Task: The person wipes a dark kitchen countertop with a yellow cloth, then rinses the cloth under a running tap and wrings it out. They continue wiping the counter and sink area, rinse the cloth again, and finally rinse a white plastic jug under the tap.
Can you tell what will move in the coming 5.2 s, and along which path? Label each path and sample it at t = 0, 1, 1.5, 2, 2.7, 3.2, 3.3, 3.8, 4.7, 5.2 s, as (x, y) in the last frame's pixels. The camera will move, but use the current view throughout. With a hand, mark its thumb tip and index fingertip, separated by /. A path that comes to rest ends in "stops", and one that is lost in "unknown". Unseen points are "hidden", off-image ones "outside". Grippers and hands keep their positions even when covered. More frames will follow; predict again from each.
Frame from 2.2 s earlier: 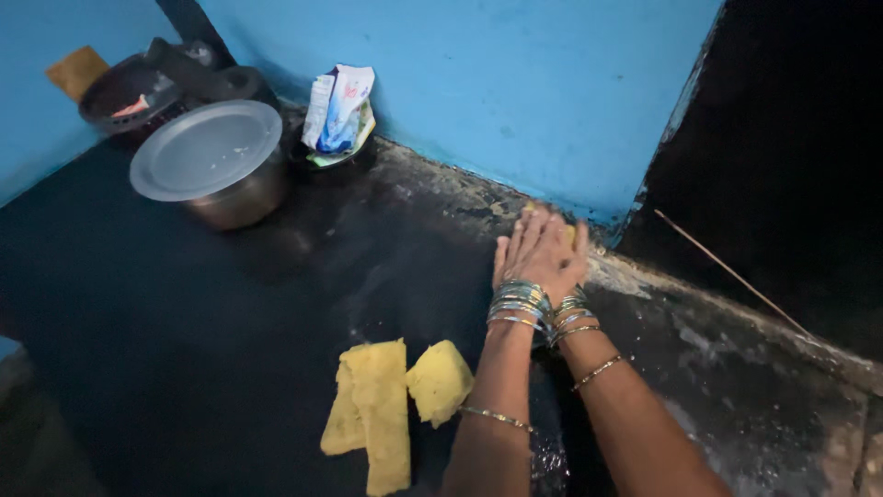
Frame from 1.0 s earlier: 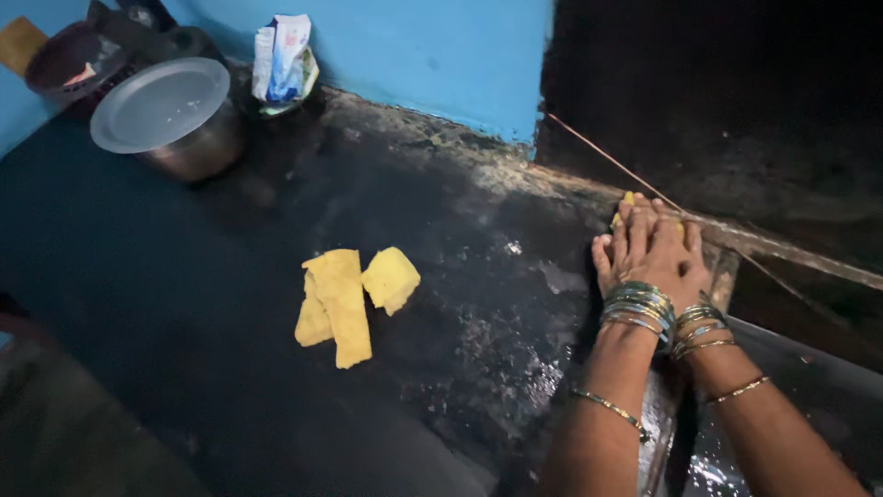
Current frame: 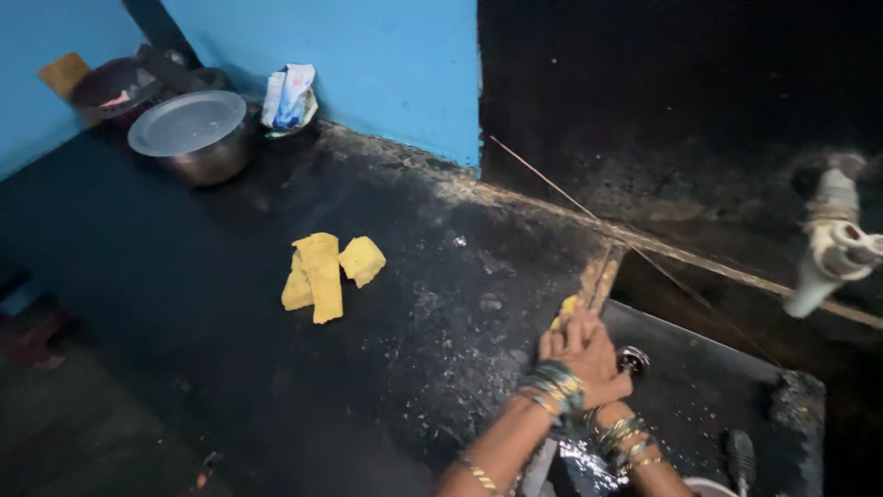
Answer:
yellow sponge cloth: (570, 312) (587, 237) (592, 234) (573, 410) hidden hidden hidden outside (616, 423) (676, 362)
left hand: (630, 381)/(598, 315) (618, 262)/(604, 220) (623, 253)/(611, 224) (571, 443)/(564, 394) (554, 368)/(546, 344) (523, 448)/(534, 415) (505, 476)/(518, 445) outside outside/(538, 491) (677, 360)/(681, 375)
right hand: (550, 346)/(557, 308) (568, 268)/(572, 237) (569, 262)/(574, 243) (521, 419)/(524, 400) (556, 383)/(547, 358) (525, 481)/(522, 428) outside/(509, 450) outside outside/(513, 493) (788, 300)/(790, 246)

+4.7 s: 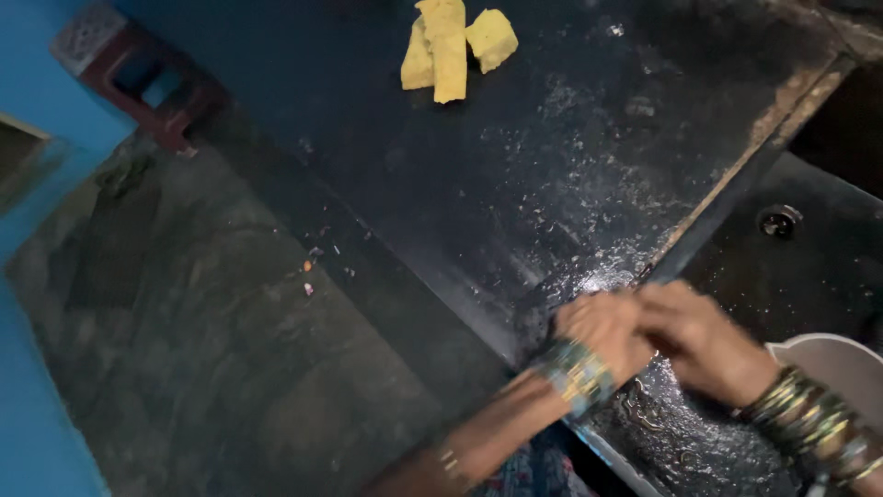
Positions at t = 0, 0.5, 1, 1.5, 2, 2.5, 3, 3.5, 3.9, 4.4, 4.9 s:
yellow sponge cloth: (740, 280) (841, 232) (851, 256) outside (872, 245) (821, 283) (826, 319) (827, 293) (841, 298) (831, 272) (834, 299)
left hand: (633, 340)/(635, 322) (847, 227)/(837, 249) (851, 238)/(857, 257) outside (850, 222)/(837, 254) (795, 251)/(795, 269) (837, 246)/(827, 264) (823, 256)/(841, 282) (841, 252)/(845, 279) (812, 238)/(817, 247) (825, 235)/(838, 267)
right hand: (651, 351)/(610, 317) outside outside outside outside (871, 256)/outside (874, 240)/(858, 259) (879, 270)/(859, 248) outside/(867, 242) (823, 263)/(854, 240) (862, 242)/(834, 256)

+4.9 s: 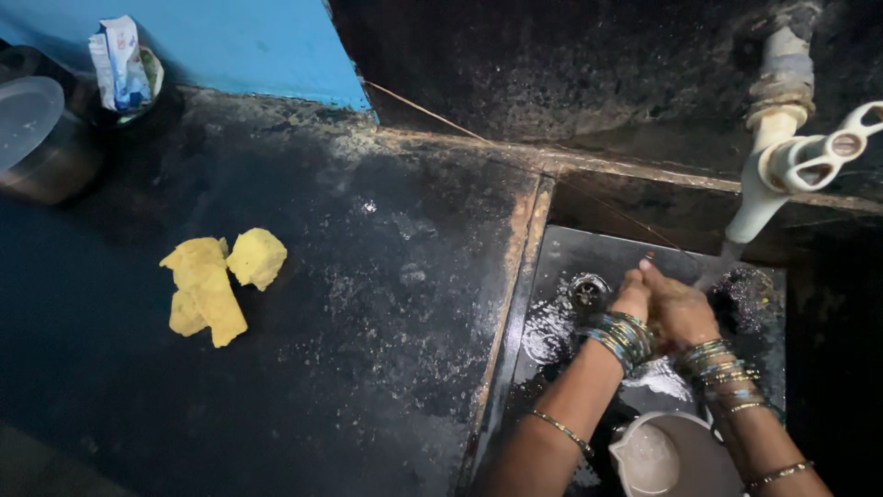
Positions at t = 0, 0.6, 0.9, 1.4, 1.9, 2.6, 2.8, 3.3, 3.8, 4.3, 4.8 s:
yellow sponge cloth: (658, 324) (658, 309) (658, 301) (657, 288) (657, 321) (661, 315) (662, 313) (671, 281) (663, 309) (676, 294) (690, 278)
left hand: (629, 269)/(653, 287) (631, 268)/(656, 274) (638, 267)/(664, 282) (631, 270)/(658, 278) (632, 269)/(655, 287) (632, 262)/(663, 287) (620, 263)/(648, 274) (633, 265)/(665, 283) (628, 268)/(660, 282) (647, 264)/(677, 272) (690, 245)/(689, 248)
right hand: (649, 276)/(639, 291) (651, 287)/(642, 276) (658, 285)/(657, 281) (652, 297)/(644, 269) (653, 275)/(639, 283) (667, 270)/(657, 282) (658, 271)/(648, 285) (661, 269)/(648, 279) (659, 293)/(635, 280) (668, 275)/(660, 284) (798, 219)/(831, 135)

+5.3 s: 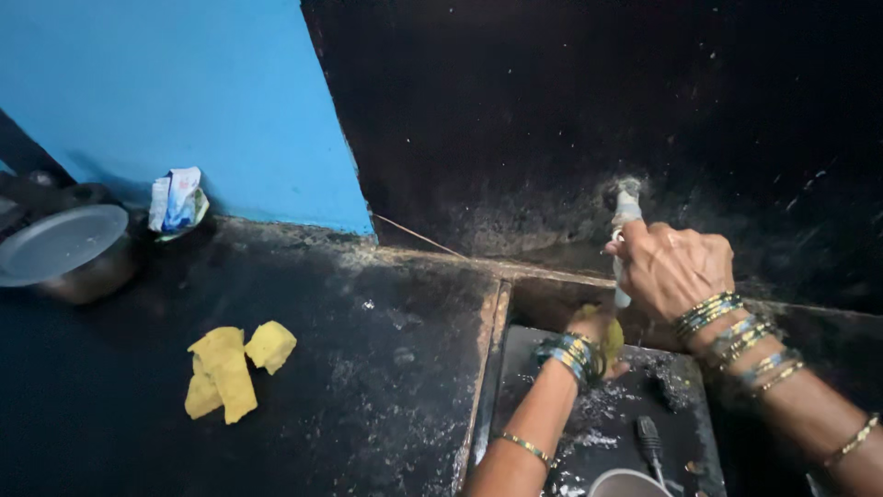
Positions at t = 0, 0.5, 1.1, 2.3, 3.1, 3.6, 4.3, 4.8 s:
yellow sponge cloth: (606, 333) (617, 383) (617, 403) hidden (634, 401) hidden hidden (649, 408)
left hand: (628, 316)/(628, 317) (596, 342)/(623, 352) (585, 377)/(614, 388) (603, 382)/(619, 399) (617, 377)/(630, 392) (625, 381)/(627, 392) (610, 381)/(613, 396) (619, 375)/(634, 388)
right hand: (616, 250)/(640, 238) (617, 342)/(596, 348) (611, 402)/(595, 390) (604, 396)/(590, 397) (632, 398)/(615, 398) (618, 392)/(605, 399) (611, 391)/(606, 395) (639, 379)/(627, 383)

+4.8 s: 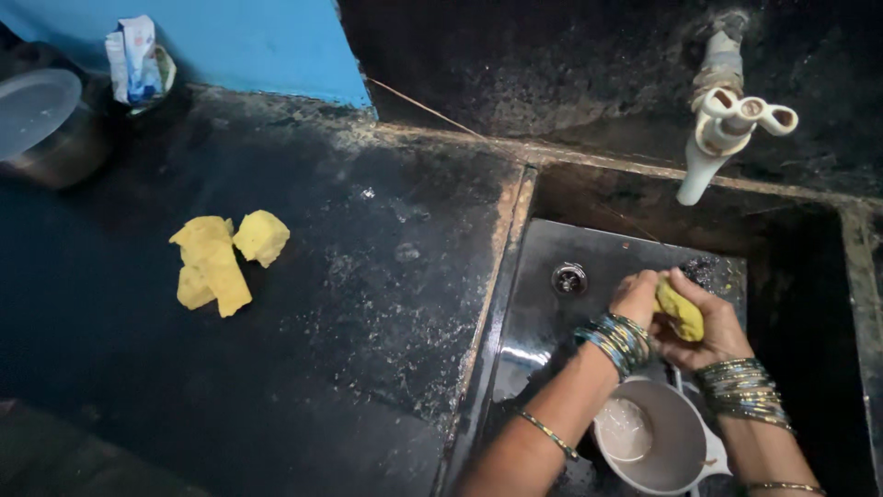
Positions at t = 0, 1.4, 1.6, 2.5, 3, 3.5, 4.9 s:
yellow sponge cloth: (679, 311) hidden hidden (658, 285) (587, 291) (507, 256) (355, 127)
left hand: (649, 275)/(663, 289) (650, 278)/(640, 286) (652, 280)/(646, 278) (606, 263)/(621, 269) (591, 245)/(609, 257) (526, 259)/(532, 231) (386, 159)/(382, 137)
right hand: (673, 280)/(657, 283) (631, 286)/(636, 291) (654, 280)/(653, 273) (613, 321)/(591, 279) (599, 317)/(583, 260) (515, 290)/(492, 239) (392, 155)/(383, 137)

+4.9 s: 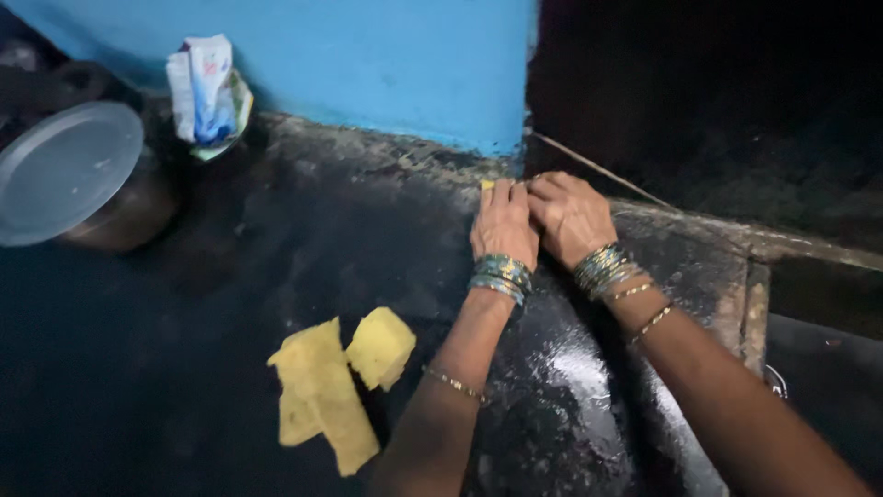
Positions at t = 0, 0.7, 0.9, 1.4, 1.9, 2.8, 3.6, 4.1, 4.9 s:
yellow sponge cloth: (499, 188) (678, 210) (699, 243) (679, 291) (698, 298) (698, 298) (698, 298) (698, 298) (724, 283)
long thin wooden stick: (697, 220) (697, 220) (697, 220) (729, 284) (802, 272) (834, 229) (822, 232) (805, 223) (761, 229)
left hand: (525, 223)/(522, 194) (689, 268)/(707, 229) (693, 291)/(716, 258) (735, 283)/(749, 264) (717, 248)/(743, 242) (858, 249)/outside (833, 275)/(867, 249) (831, 281)/(849, 258) (686, 297)/(693, 283)
right hand: (536, 219)/(526, 196) (705, 264)/(706, 232) (714, 302)/(720, 268) (798, 350)/(802, 303) outside outside outside outside (694, 342)/(700, 306)

